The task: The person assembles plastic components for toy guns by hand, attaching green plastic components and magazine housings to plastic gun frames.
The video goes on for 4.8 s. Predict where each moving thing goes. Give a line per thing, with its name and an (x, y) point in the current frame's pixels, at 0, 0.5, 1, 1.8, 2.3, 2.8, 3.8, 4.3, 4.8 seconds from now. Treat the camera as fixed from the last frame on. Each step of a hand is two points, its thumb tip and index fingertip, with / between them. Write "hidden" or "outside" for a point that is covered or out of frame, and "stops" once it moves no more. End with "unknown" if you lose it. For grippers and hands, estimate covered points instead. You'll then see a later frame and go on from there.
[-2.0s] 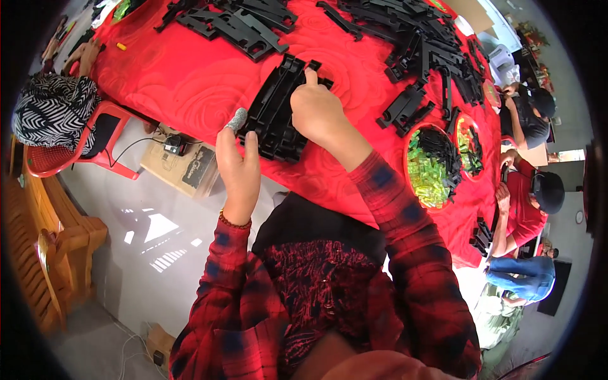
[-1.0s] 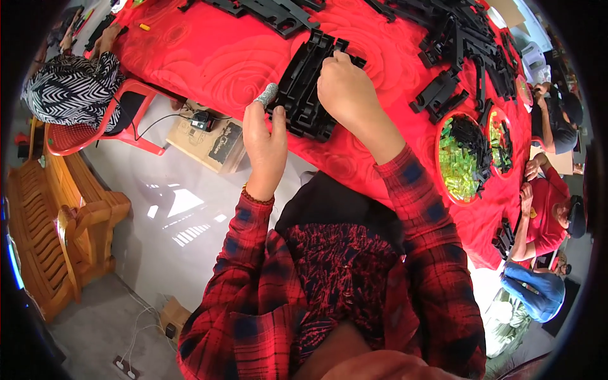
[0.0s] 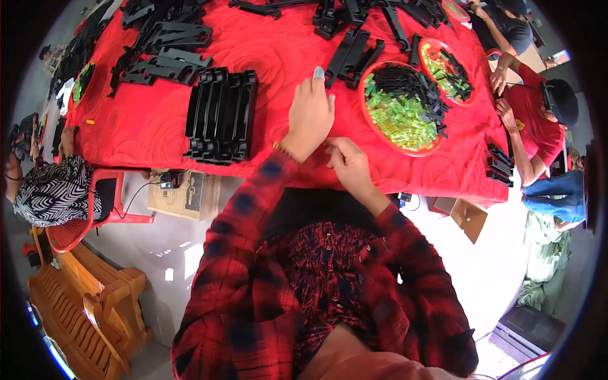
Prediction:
black plastic gun frame: (339, 57) (322, 83) (334, 142) (331, 151) (332, 153) (334, 153) (349, 168) stops
small translucent green plastic piece: hidden hidden hidden hidden hidden hidden (392, 149) (377, 155) (354, 167)
left hand: (332, 94)/(320, 73) (313, 113)/(302, 92) (321, 192)/(328, 181) (325, 139)/(334, 148) (329, 141)/(335, 150) (330, 141)/(336, 149) (333, 152)/(360, 163) (337, 159)/(360, 159) (341, 162)/(358, 162)
right hand: (333, 151)/(327, 142) (333, 152)/(327, 144) (333, 152)/(339, 149) (391, 147)/(394, 135) (406, 127)/(423, 118) (396, 112)/(399, 102) (402, 139)/(399, 125) (386, 149)/(384, 135) (359, 160)/(362, 154)

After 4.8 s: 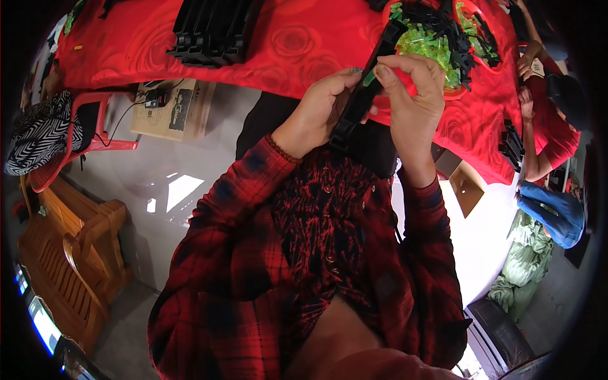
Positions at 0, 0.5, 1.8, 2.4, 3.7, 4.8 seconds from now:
small translucent green plastic piece: (371, 77) (385, 74) hidden hidden hidden hidden
left hand: (355, 73)/(373, 78) (356, 74)/(377, 76) (356, 74)/(366, 78) (353, 74)/(366, 79) (353, 75)/(364, 74) (354, 78)/(369, 66)
right hand: (378, 70)/(383, 63) (392, 65)/(398, 60) (378, 69)/(379, 65) (381, 77)/(377, 65) (362, 108)/(363, 83) (360, 83)/(375, 74)

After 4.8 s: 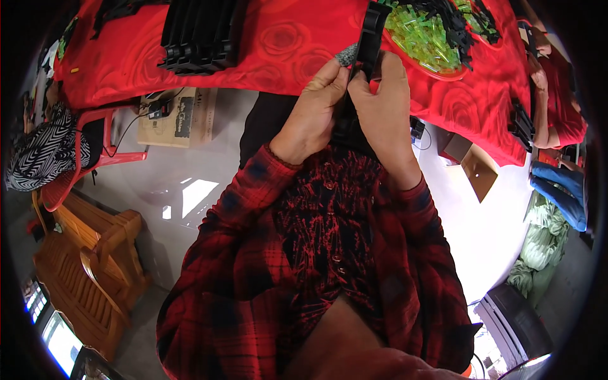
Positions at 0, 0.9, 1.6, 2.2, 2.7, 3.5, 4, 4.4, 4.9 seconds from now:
black plastic gun frame: (362, 68) (356, 68) (364, 78) (351, 82) (354, 94) (352, 79) (354, 78) (352, 127) (351, 72)
small translucent green plastic piece: hidden hidden hidden (347, 79) (360, 88) (354, 84) (360, 103) (364, 119) hidden
left hand: (345, 69)/(360, 54) (338, 63)/(354, 50) (350, 76)/(365, 62) (341, 68)/(354, 74) (315, 69)/(342, 78) (326, 63)/(357, 64) (331, 72)/(360, 66) (349, 95)/(370, 123) (333, 72)/(358, 68)
right hand: (352, 72)/(367, 62) (357, 83)/(369, 49) (357, 87)/(370, 80) (373, 101)/(378, 74) (397, 99)/(401, 79) (362, 101)/(369, 83) (379, 97)/(376, 84) (384, 116)/(370, 107) (358, 85)/(374, 61)

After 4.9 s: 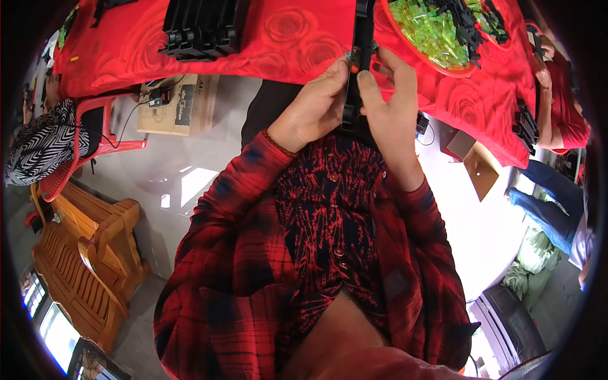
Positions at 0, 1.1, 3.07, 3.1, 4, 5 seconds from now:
black plastic gun frame: (358, 62) (360, 66) (330, 59) (329, 58) (296, 96) (302, 102)
small translucent green plastic piece: hidden hidden (328, 61) (326, 60) (293, 96) hidden
large red bowl of green and black parts: (432, 29) (432, 29) (429, 22) (430, 22) (391, 83) (389, 86)
left hand: (339, 61)/(365, 58) (351, 70)/(360, 55) (314, 62)/(331, 56) (313, 63)/(329, 56) (278, 102)/(300, 86) (284, 105)/(307, 96)
right hand: (365, 75)/(383, 52) (359, 54)/(372, 66) (416, 58)/(418, 56) (415, 61)/(417, 59) (367, 142)/(366, 133) (366, 153)/(364, 141)

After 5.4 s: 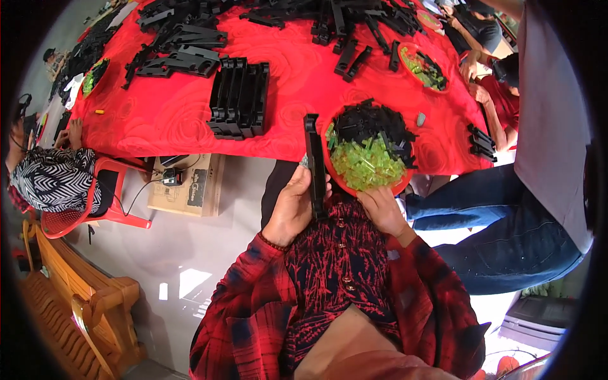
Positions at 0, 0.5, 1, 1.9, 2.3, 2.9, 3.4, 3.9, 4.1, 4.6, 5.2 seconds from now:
black plastic gun frame: (315, 167) (313, 167) (315, 167) (311, 164) (301, 154) (290, 117) (316, 112) (314, 117) (314, 119) (310, 121) (315, 116)
small translucent green plastic piece: hidden hidden hidden (307, 163) (299, 153) (287, 117) (313, 111) (311, 116) (312, 118) (308, 120) (314, 114)
large red bowl of green and black parts: (370, 149) (369, 134) (368, 133) (366, 133) (365, 135) (364, 141) (383, 111) (380, 103) stops
left hand: (305, 170)/(317, 160) (303, 172)/(313, 164) (305, 171)/(315, 163) (300, 169)/(310, 162) (288, 157)/(300, 151) (279, 122)/(289, 118) (303, 114)/(314, 113) (301, 118)/(314, 119) (301, 120)/(315, 120) (297, 122)/(311, 122) (317, 121)/(316, 121)
right hand: (365, 207)/(359, 194) (363, 189)/(360, 176) (359, 189)/(361, 174) (400, 177)/(391, 180) (387, 175)/(376, 171) (387, 180)/(380, 171) (404, 149)/(395, 143) (399, 134)/(390, 133) (400, 132)/(389, 136) (419, 138)/(415, 145) (418, 130)/(421, 131)

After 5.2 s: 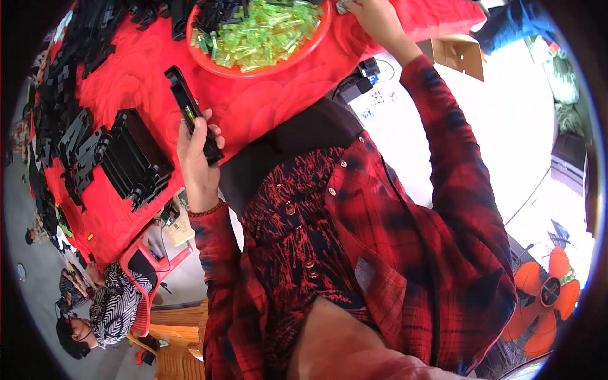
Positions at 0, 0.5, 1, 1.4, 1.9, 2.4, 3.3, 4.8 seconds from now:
black plastic gun frame: (193, 114) (198, 108) (192, 108) (186, 114) (179, 114) (182, 105) stops
small translucent green plastic piece: (190, 114) (192, 109) hidden hidden hidden (173, 104) (173, 108) hidden
gray fabric finger sleeve: (343, 7) hidden hidden hidden hidden hidden hidden outside
left hand: (197, 120)/(201, 114) (201, 116)/(201, 109) (190, 114)/(187, 108) (182, 119)/(181, 112) (172, 121)/(175, 116) (179, 106)/(176, 107) (181, 109)/(175, 108) (312, 51)/(312, 51)
right hand: (345, 7)/(351, 7) outside (367, 85)/(363, 85) (331, 98)/(328, 101) (350, 112)/(350, 112) (368, 103)/(367, 105) (354, 108)/(350, 109) outside

